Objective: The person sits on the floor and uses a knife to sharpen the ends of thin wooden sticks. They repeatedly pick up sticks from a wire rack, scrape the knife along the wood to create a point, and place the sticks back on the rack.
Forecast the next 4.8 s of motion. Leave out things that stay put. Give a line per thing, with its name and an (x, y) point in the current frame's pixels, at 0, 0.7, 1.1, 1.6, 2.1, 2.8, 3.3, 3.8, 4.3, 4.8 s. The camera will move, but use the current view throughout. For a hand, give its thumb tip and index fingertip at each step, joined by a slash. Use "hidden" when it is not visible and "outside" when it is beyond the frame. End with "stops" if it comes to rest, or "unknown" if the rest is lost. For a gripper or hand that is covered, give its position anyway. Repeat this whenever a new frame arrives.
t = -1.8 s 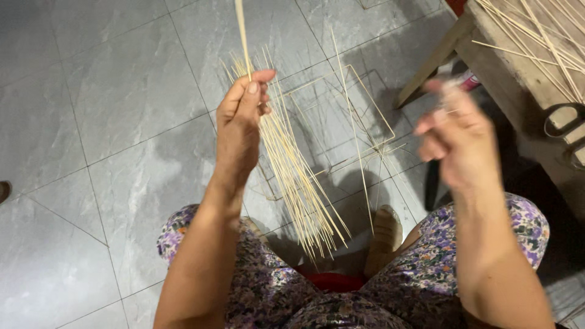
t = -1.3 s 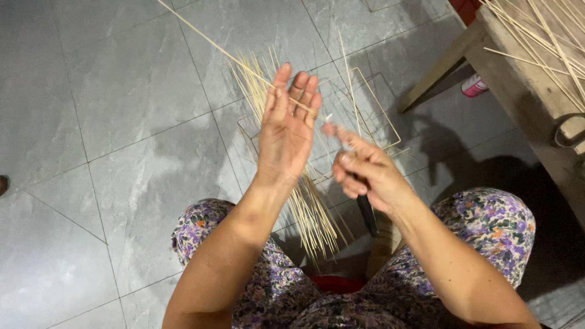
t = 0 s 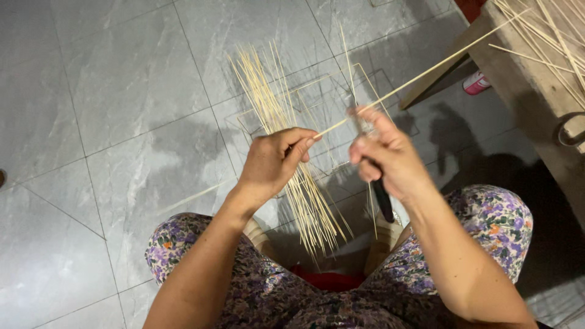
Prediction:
knife with black handle: (368, 160) (381, 151) (398, 144) (438, 121) (492, 134) (389, 177) (367, 169) (369, 164) (427, 170) (518, 184)
thin wooden stick: (343, 122) (331, 138) (323, 146) (320, 147) (303, 132) (325, 119) (343, 104) stops
left hand: (313, 143)/(317, 136) (313, 152)/(320, 152) (311, 156)/(317, 155) (300, 159)/(306, 158) (254, 149)/(262, 152) (319, 104)/(322, 94) (317, 122)/(315, 115) (323, 135)/(324, 127) (358, 156)/(415, 136) (400, 210)/(403, 204)
right hand: (359, 141)/(352, 115) (370, 127)/(370, 113) (388, 116)/(385, 106) (435, 101)/(436, 89) (500, 99)/(502, 91) (365, 153)/(367, 145) (350, 157)/(354, 161) (356, 151)/(364, 138) (408, 169)/(437, 130) (516, 153)/(508, 164)

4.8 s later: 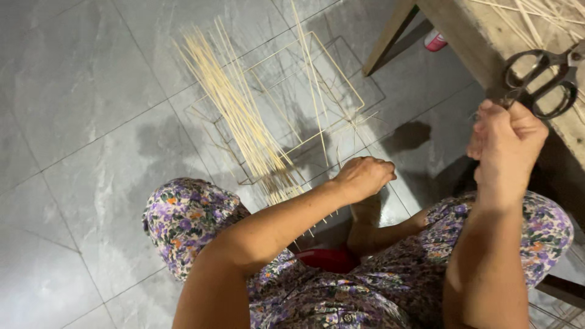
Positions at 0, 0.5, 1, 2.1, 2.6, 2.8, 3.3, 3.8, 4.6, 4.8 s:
knife with black handle: (494, 133) (425, 139) (414, 142) (431, 126) (402, 138) (409, 138) (414, 127) (466, 110) (359, 109) (353, 107)
thin wooden stick: hidden hidden hidden (259, 104) (344, 116) (343, 109) (354, 112) (339, 92) (340, 84) (339, 78)
left hand: (386, 180)/(388, 174) (283, 126)/(278, 121) (269, 132)/(264, 131) (262, 112)/(265, 107) (364, 120)/(366, 115) (369, 116)/(367, 114) (378, 115)/(373, 126) (340, 97)/(354, 99) (320, 105)/(332, 104) (315, 104)/(326, 107)
right hand: (488, 102)/(482, 115) (409, 131)/(418, 111) (392, 131)/(399, 115) (411, 112)/(405, 114) (385, 142)/(370, 135) (391, 137)/(380, 123) (384, 124)/(387, 114) (451, 92)/(453, 86) (344, 95)/(335, 73) (340, 96)/(332, 81)

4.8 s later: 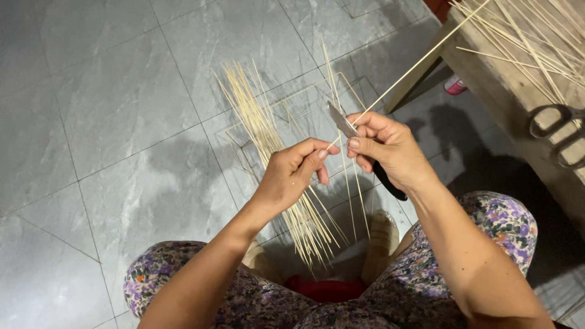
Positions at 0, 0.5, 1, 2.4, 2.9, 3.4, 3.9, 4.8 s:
knife with black handle: (365, 151) (411, 122) (491, 109) (417, 132) (513, 115) (420, 156) (357, 156) (363, 156)
thin wooden stick: (352, 126) (359, 127) (361, 131) (369, 134) (353, 147) (221, 98) (309, 132) (339, 134)
left hand: (328, 149)/(338, 151) (292, 177)/(302, 181) (259, 181)/(272, 179) (308, 171)/(318, 168) (282, 173)/(292, 170) (222, 100)/(219, 92) (308, 136)/(317, 135) (314, 158)/(321, 161)
right hand: (353, 140)/(345, 125) (406, 102)/(401, 90) (502, 73)/(500, 68) (409, 112)/(406, 103) (523, 88)/(521, 90) (406, 126)/(399, 124) (353, 134)/(342, 117) (351, 140)/(342, 127)

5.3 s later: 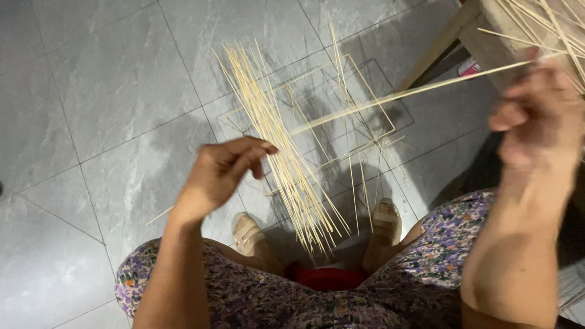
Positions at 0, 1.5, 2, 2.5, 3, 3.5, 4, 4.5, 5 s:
knife with black handle: (507, 119) (493, 119) (478, 118) (472, 115) (471, 115) (472, 115) (460, 118) (440, 131) (389, 144)
thin wooden stick: (324, 120) (331, 136) (331, 136) (331, 136) (331, 136) hidden hidden hidden hidden
thin wooden stick: hidden hidden hidden (281, 154) (311, 145) hidden hidden hidden hidden
thicker wooden stick: hidden hidden hidden hidden (247, 161) (247, 161) (249, 156) (285, 147) (385, 108)
left hand: (263, 152)/(273, 155) (318, 139)/(315, 130) (294, 142)/(292, 143) (286, 124)/(284, 124) (304, 120)/(304, 120) (267, 128)/(262, 119) (248, 148)/(246, 150) (285, 115)/(283, 111) (345, 133)/(350, 126)
right hand: (534, 84)/(533, 79) (508, 87)/(504, 77) (487, 88)/(488, 84) (480, 84)/(476, 79) (477, 88)/(479, 84) (480, 89)/(478, 83) (466, 89)/(462, 80) (446, 99)/(443, 89) (381, 125)/(371, 100)

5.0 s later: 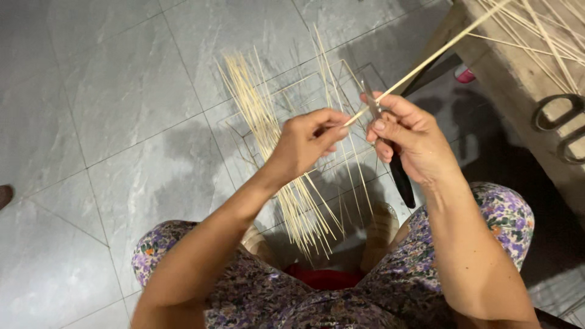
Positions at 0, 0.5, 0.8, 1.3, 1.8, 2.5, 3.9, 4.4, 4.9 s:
knife with black handle: (386, 142) (367, 152) (363, 148) (363, 149) (363, 155) (366, 147) (569, 109) (364, 180) (394, 141)
thicker wooden stick: (375, 102) (385, 96) (366, 98) (358, 100) (376, 100) (370, 99) (307, 86) (228, 87) (380, 95)
left hand: (344, 132)/(349, 125) (331, 140)/(331, 137) (332, 143)/(332, 142) (334, 146)/(334, 144) (331, 151)/(330, 151) (330, 151)/(329, 151) (219, 136)/(226, 133) (272, 90)/(275, 93) (303, 118)/(310, 111)
right hand: (378, 123)/(368, 99) (354, 137)/(346, 119) (349, 136)/(346, 121) (352, 135)/(349, 125) (354, 141)/(348, 124) (357, 135)/(352, 124) outside (356, 169)/(340, 144) (393, 113)/(380, 92)

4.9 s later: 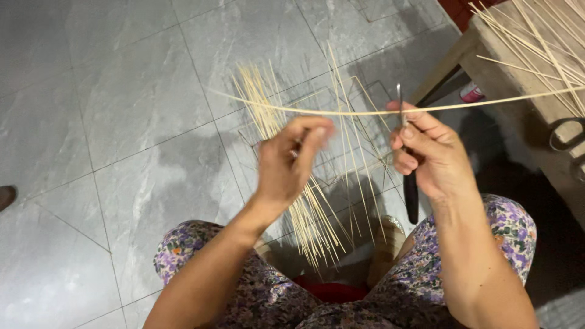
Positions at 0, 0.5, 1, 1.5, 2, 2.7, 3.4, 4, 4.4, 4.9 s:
knife with black handle: (407, 155) (386, 167) (396, 155) (477, 138) (517, 136) (473, 138) (472, 149) (456, 147) (448, 153) (448, 151)
thicker wooden stick: (398, 111) (363, 126) (377, 124) (340, 138) (236, 99) (311, 117) (339, 137) stops
left hand: (319, 129)/(325, 123) (337, 144)/(342, 146) (325, 154)/(326, 158) (271, 156)/(275, 157) (237, 109)/(242, 105) (310, 127)/(314, 124) (336, 145)/(329, 140) (298, 150)/(285, 149) (296, 159)/(289, 154) (292, 159)/(295, 169)
right hand: (407, 129)/(394, 108) (375, 149)/(368, 121) (390, 130)/(385, 121) (488, 111)/(486, 102) (538, 108)/(542, 90) (484, 112)/(473, 113) (482, 122)/(472, 121) (471, 118)/(455, 121) (461, 123)/(446, 125) (461, 120)/(446, 123)

